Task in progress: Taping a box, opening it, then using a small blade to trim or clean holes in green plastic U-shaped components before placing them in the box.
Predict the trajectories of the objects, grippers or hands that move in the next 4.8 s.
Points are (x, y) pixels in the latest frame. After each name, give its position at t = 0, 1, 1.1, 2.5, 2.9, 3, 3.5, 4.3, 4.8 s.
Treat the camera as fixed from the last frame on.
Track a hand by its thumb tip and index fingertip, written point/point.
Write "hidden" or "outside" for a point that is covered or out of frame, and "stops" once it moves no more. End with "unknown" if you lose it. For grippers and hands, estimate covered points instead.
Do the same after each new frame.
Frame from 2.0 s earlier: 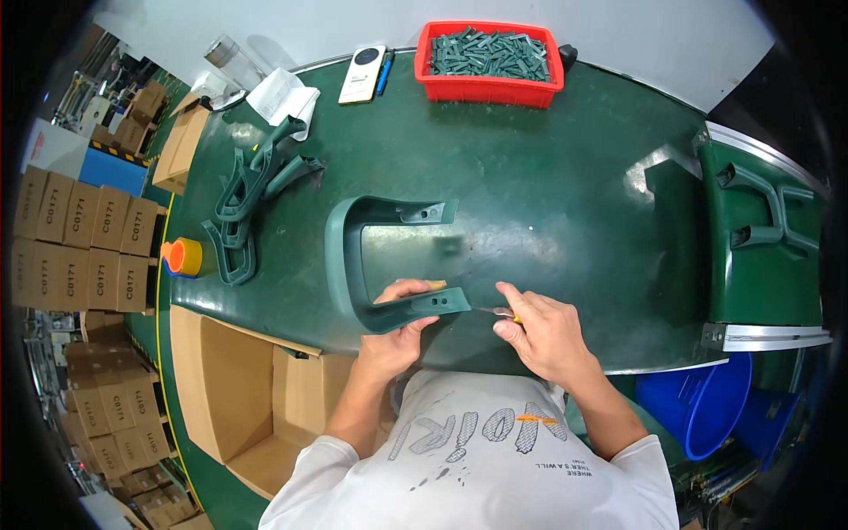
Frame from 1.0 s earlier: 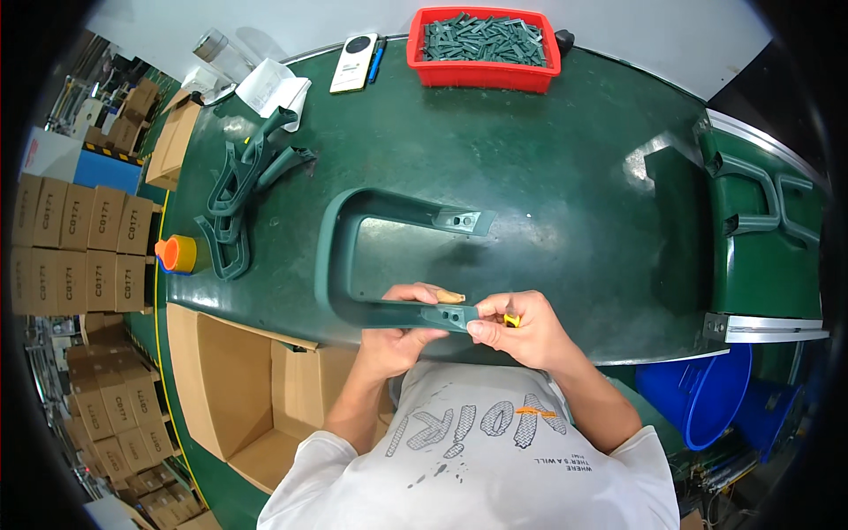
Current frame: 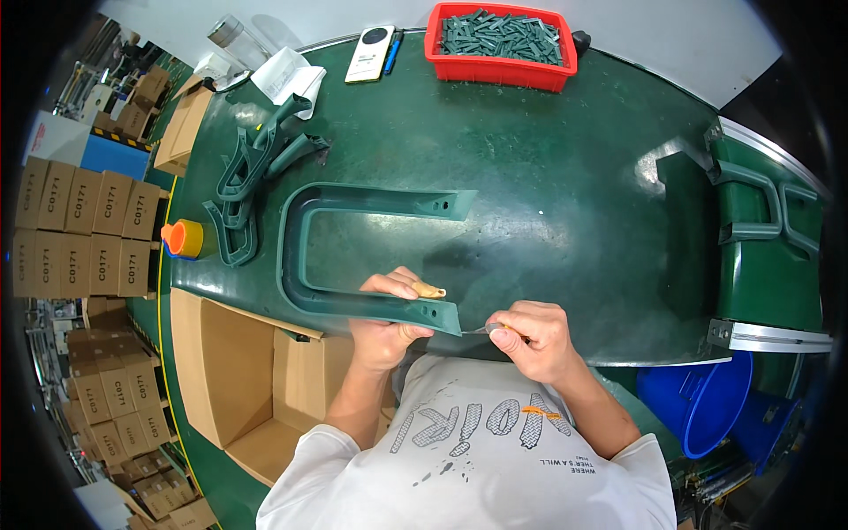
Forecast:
yellow utility knife: (501, 329) (498, 340) (495, 345) (504, 307) (504, 308) (503, 308) (546, 249) (528, 253) (547, 306)
green U-shaped plastic handle: (354, 254) (370, 255) (368, 255) (368, 248) (368, 249) (367, 250) (377, 262) (381, 270) (385, 274)
left hand: (437, 335)/(414, 296) (445, 343)/(425, 302) (443, 342)/(423, 301) (432, 315)/(414, 281) (432, 316)/(414, 282) (432, 316)/(414, 282) (434, 346)/(419, 302) (439, 371)/(422, 321) (429, 383)/(416, 331)
right hand: (490, 332)/(495, 329) (494, 332)/(498, 353) (493, 337)/(499, 357) (495, 316)/(507, 300) (495, 316)/(506, 300) (492, 315)/(506, 300) (540, 254)/(546, 245) (520, 256)/(527, 248) (540, 265)/(525, 299)

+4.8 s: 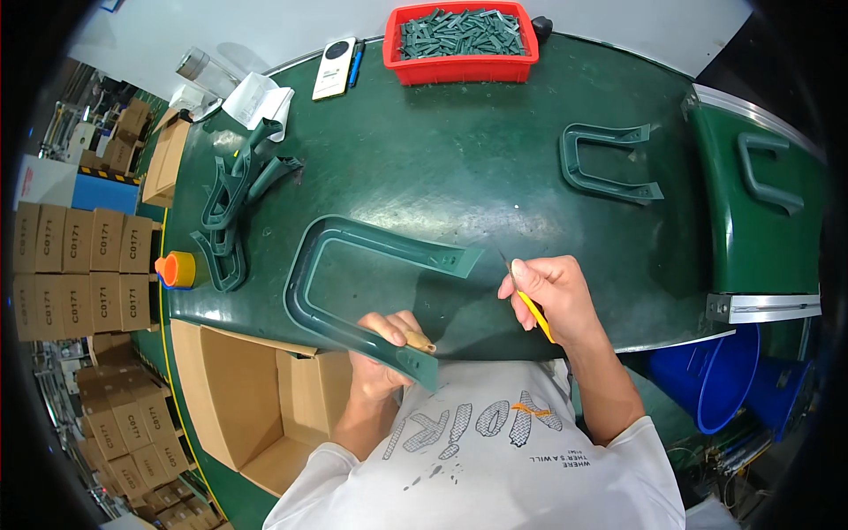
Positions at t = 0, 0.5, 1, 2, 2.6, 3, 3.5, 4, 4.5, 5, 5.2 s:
yellow utility knife: (527, 302) (523, 299) (522, 298) (522, 300) (523, 294) (523, 294) (526, 292) (524, 295) (553, 208) (535, 262) (518, 318)
green U-shaped plastic handle: (360, 288) (357, 290) (354, 289) (357, 291) (277, 295) (222, 402) (277, 359) (288, 359) stops
green U-shaped plastic handle: (602, 163) (602, 163) (602, 163) (602, 163) (602, 163) (602, 163) (602, 163) (602, 163) (602, 163) (492, 217) (441, 281)
left hand: (414, 390)/(397, 339) (410, 389)/(400, 342) (410, 389)/(400, 340) (413, 389)/(402, 340) (381, 331)/(353, 306) (266, 380)/(269, 387) (291, 369)/(286, 356) (319, 365)/(324, 364) (294, 378)/(294, 373) (268, 312)/(264, 301) (412, 259)/(421, 253)
right hand: (515, 261)/(505, 297) (509, 266)/(503, 301) (510, 265)/(504, 299) (508, 266)/(504, 300) (511, 252)/(504, 278) (508, 251)/(503, 275) (513, 249)/(510, 271) (513, 250)/(509, 273) (538, 208)/(551, 190) (520, 260)/(509, 243) (504, 313)/(490, 300)

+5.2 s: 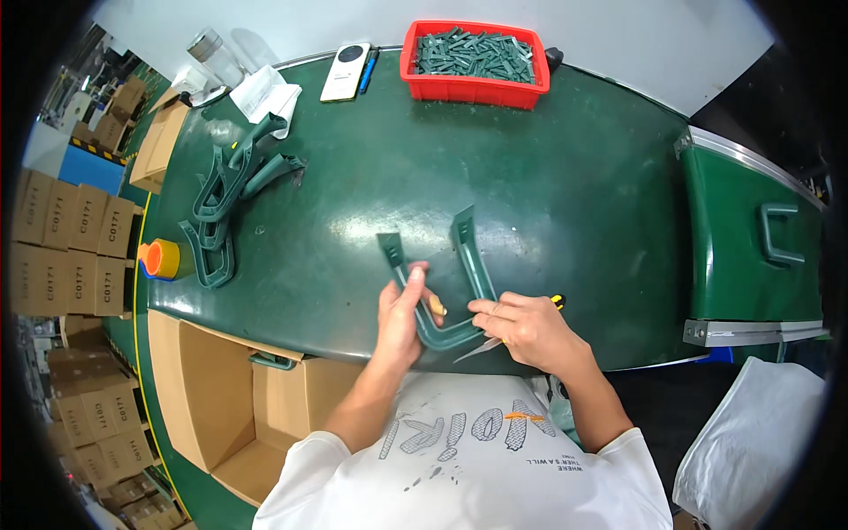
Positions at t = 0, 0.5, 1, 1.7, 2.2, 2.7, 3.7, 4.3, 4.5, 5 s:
yellow utility knife: (510, 334) (514, 307) (519, 293) (600, 319) (507, 311) (512, 302) (508, 318) (505, 297) (506, 271) (532, 298)
green U-shaped plastic handle: (440, 294) (444, 276) (464, 265) (400, 267) (439, 291) (429, 336) (442, 343) (445, 351) (452, 372) (410, 306)
left hand: (412, 271)/(419, 265) (416, 271)/(419, 271) (465, 301)/(453, 293) (379, 269)/(371, 265) (382, 291)/(408, 256) (427, 286)/(422, 258) (444, 306)/(430, 276) (448, 316)/(436, 286) (459, 332)/(450, 298) (457, 278)/(473, 270)
right hand: (496, 329)/(485, 316) (488, 294)/(496, 266) (498, 267)/(494, 267) (571, 345)/(582, 337) (475, 295)/(466, 290) (486, 297)/(483, 281) (484, 309)/(486, 305) (489, 296)/(492, 292) (495, 277)/(498, 273) (507, 273)/(500, 290)

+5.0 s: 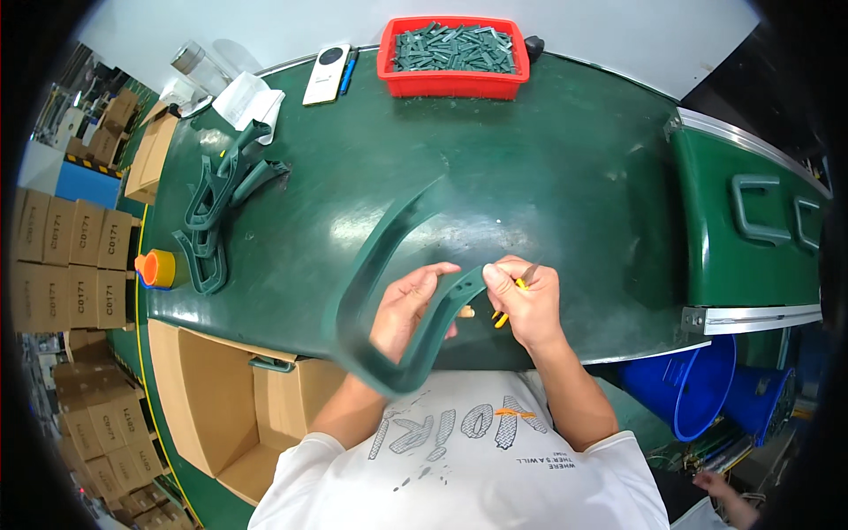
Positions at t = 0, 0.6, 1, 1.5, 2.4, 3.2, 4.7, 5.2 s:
yellow utility knife: (515, 291) (514, 297) (509, 301) (496, 296) (495, 316) (494, 311) (526, 229) (512, 308)
green U-shaped plastic handle: (391, 305) (366, 239) (366, 246) (362, 245) (361, 250) (373, 256) (370, 276) (368, 269)
left hand: (437, 275)/(456, 267) (433, 300)/(429, 282) (432, 308)/(426, 291) (429, 314)/(426, 294) (437, 327)/(418, 295) (438, 329)/(419, 299) (410, 383)/(412, 334) (391, 374)/(399, 328)
right hand: (489, 268)/(484, 285) (490, 300)/(498, 278) (478, 306)/(490, 295) (478, 306)/(486, 296) (468, 321)/(479, 308) (463, 309)/(477, 307) (526, 222)/(516, 236) (501, 264)/(492, 304)

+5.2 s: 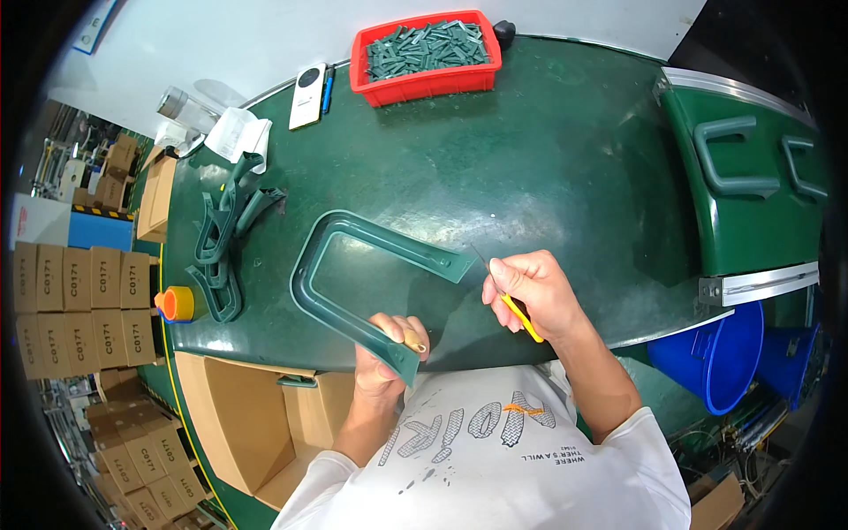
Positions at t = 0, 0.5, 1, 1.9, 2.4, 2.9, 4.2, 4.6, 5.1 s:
yellow utility knife: (510, 303) (509, 304) (480, 293) (507, 314) (520, 294) (509, 296) (560, 271) (520, 284) (503, 279)
green U-shaped plastic handle: (360, 282) (360, 282) (361, 268) (275, 304) (298, 420) (312, 397) (290, 408) stops
green U-shaped plastic handle: (727, 159) (727, 159) (727, 159) (727, 159) (727, 159) (727, 159) (475, 206) (397, 269) (386, 274)
left hand: (393, 381)/(399, 336) (390, 381)/(397, 336) (379, 320)/(391, 294) (329, 320)/(309, 318) (301, 412)/(306, 417) (325, 395)/(324, 393) (445, 279)/(474, 272) (369, 258)/(370, 257) (391, 264)/(376, 263)
right hand: (492, 261)/(490, 302) (492, 261)/(490, 301) (475, 288)/(477, 318) (493, 256)/(490, 287) (497, 235)/(495, 262) (490, 247)/(490, 270) (531, 248)/(535, 211) (481, 281)/(489, 243) (471, 267)/(471, 247)

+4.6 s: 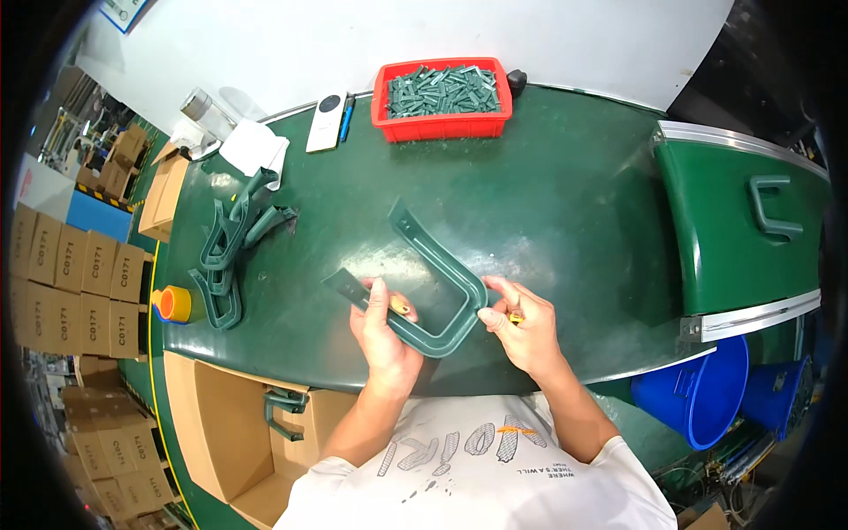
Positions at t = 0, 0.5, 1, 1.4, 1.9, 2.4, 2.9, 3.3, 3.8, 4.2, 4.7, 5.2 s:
yellow utility knife: (514, 318) (498, 313) (506, 331) (492, 326) (537, 170) (485, 337) (491, 333) (480, 331) (476, 314) (494, 280) (487, 364) (487, 366)
green U-shaped plastic handle: (421, 291) (420, 294) (457, 303) (426, 293) (428, 305) (418, 337) (406, 361) (413, 365) (415, 369) (415, 378) (392, 380) (391, 383)
left hand: (378, 282)/(378, 282) (400, 290)/(386, 288) (444, 329)/(427, 322) (399, 310)/(381, 305) (382, 291)/(372, 285) (356, 301)/(389, 266) (415, 327)/(403, 293) (422, 330)/(406, 297) (424, 336)/(414, 304) (429, 347)/(425, 315) (408, 354)/(423, 318) (407, 358)/(421, 320)
right hand: (479, 313)/(488, 279) (470, 300)/(470, 282) (469, 307)/(475, 324) (468, 310)/(472, 329) (499, 170)/(522, 137) (454, 320)/(447, 319) (460, 329)/(469, 319) (451, 326)/(465, 326) (457, 311)/(471, 316) (484, 276)/(484, 297) (459, 333)/(469, 373) (458, 334)/(470, 374)

